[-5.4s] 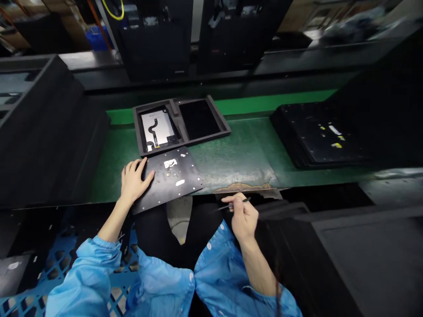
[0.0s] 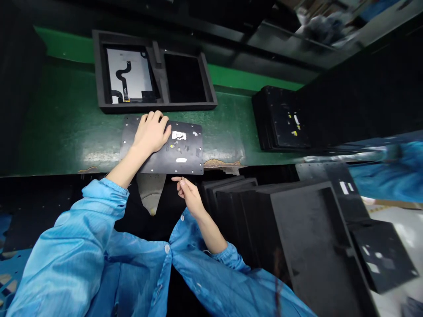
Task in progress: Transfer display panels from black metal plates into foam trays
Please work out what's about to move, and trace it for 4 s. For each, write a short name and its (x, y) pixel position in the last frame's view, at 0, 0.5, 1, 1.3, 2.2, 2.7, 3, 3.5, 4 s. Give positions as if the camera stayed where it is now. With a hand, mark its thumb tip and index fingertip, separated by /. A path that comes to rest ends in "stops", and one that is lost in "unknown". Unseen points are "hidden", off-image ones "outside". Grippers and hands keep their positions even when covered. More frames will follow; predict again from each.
black metal plate with white labels: (163, 147) (162, 144) (163, 147) (164, 146) (166, 147) (168, 147) (170, 134) (166, 133) (163, 130)
thin metal pry tool: (182, 180) (197, 186) (187, 177) (185, 177) hidden hidden hidden hidden hidden
display panel with flex cable: hidden hidden hidden hidden hidden hidden (177, 155) (161, 159) (160, 154)
left hand: (170, 127)/(168, 121) (169, 121)/(167, 116) (168, 126)/(165, 121) (168, 126)/(166, 121) (178, 142)/(173, 124) (170, 169)/(181, 154) (178, 142)/(183, 134) (176, 139)/(184, 130) (175, 139)/(183, 129)
right hand: (182, 180)/(172, 181) (198, 181)/(189, 190) (187, 177)/(180, 180) (185, 177)/(177, 180) (192, 174)/(187, 180) (191, 175)/(189, 178) (180, 174)/(182, 164) (164, 168)/(161, 150) (161, 163)/(147, 160)

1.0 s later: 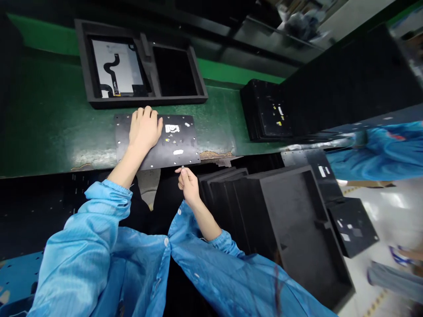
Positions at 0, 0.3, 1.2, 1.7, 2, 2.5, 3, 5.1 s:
black metal plate with white labels: (157, 141) (158, 140) (161, 140) (163, 140) (164, 126) (160, 125) (157, 122) (160, 144)
display panel with flex cable: hidden hidden hidden hidden (172, 146) (156, 152) (155, 147) (170, 68)
left hand: (162, 119)/(158, 114) (162, 119)/(159, 115) (172, 135)/(166, 117) (166, 162)/(176, 147) (173, 133)/(177, 125) (171, 129)/(178, 121) (170, 129)/(177, 120) (164, 170)/(165, 148)
right hand: (183, 169)/(176, 173) (181, 169)/(173, 173) (187, 166)/(183, 173) (187, 167)/(185, 170) (176, 166)/(177, 156) (160, 161)/(156, 144) (156, 156)/(142, 154) (201, 62)/(208, 65)

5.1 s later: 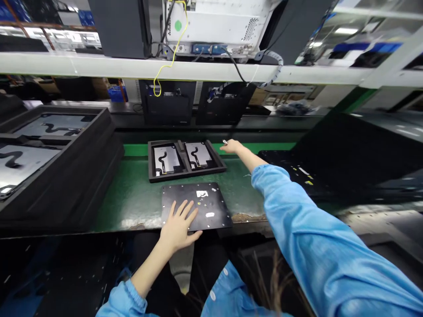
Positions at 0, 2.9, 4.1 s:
left hand: (201, 232)/(200, 210) outside unknown

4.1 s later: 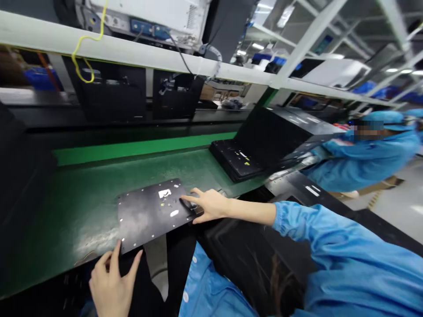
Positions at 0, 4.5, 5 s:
black metal plate with white labels: (157, 212) (238, 159) (239, 157)
right hand: (194, 223)/(182, 197) (222, 157)/(225, 147) (267, 247)/(281, 245)

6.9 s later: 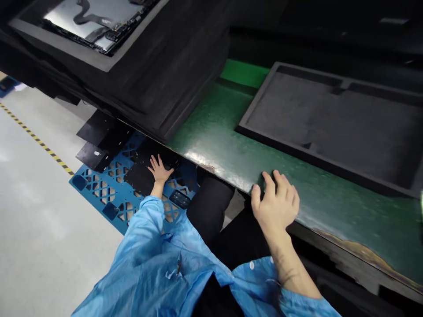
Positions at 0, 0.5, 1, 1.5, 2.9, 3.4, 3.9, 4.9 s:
thin metal pry tool: outside outside outside outside (408, 266) (296, 233) (302, 243) hidden
black metal plate with screws: (151, 167) (151, 167) (134, 204) (217, 242) (288, 182) (284, 180) (282, 190) (281, 190)
left hand: (173, 170)/(159, 157) (173, 186)/(168, 172) (129, 202)/(123, 198) unknown
right hand: (256, 188)/(265, 173) (258, 188)/(266, 173) (255, 195)/(258, 180) (322, 275)/(335, 269) (413, 274)/(382, 256) (304, 244)/(286, 233) (314, 250)/(292, 239) (325, 253)/(311, 248)

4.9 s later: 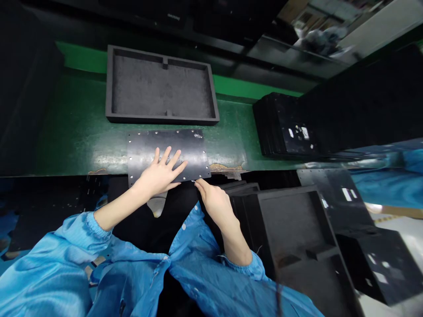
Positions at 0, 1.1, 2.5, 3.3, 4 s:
thin metal pry tool: hidden hidden (205, 180) (210, 179) (224, 145)
left hand: (179, 182)/(187, 162) (174, 178)/(181, 172) (190, 180)/(212, 172) (168, 181)/(182, 161) (136, 194)/(126, 182)
right hand: (197, 184)/(195, 185) (197, 186)/(195, 186) (208, 182)/(200, 190) (220, 179)/(212, 186) (206, 158)/(208, 146)

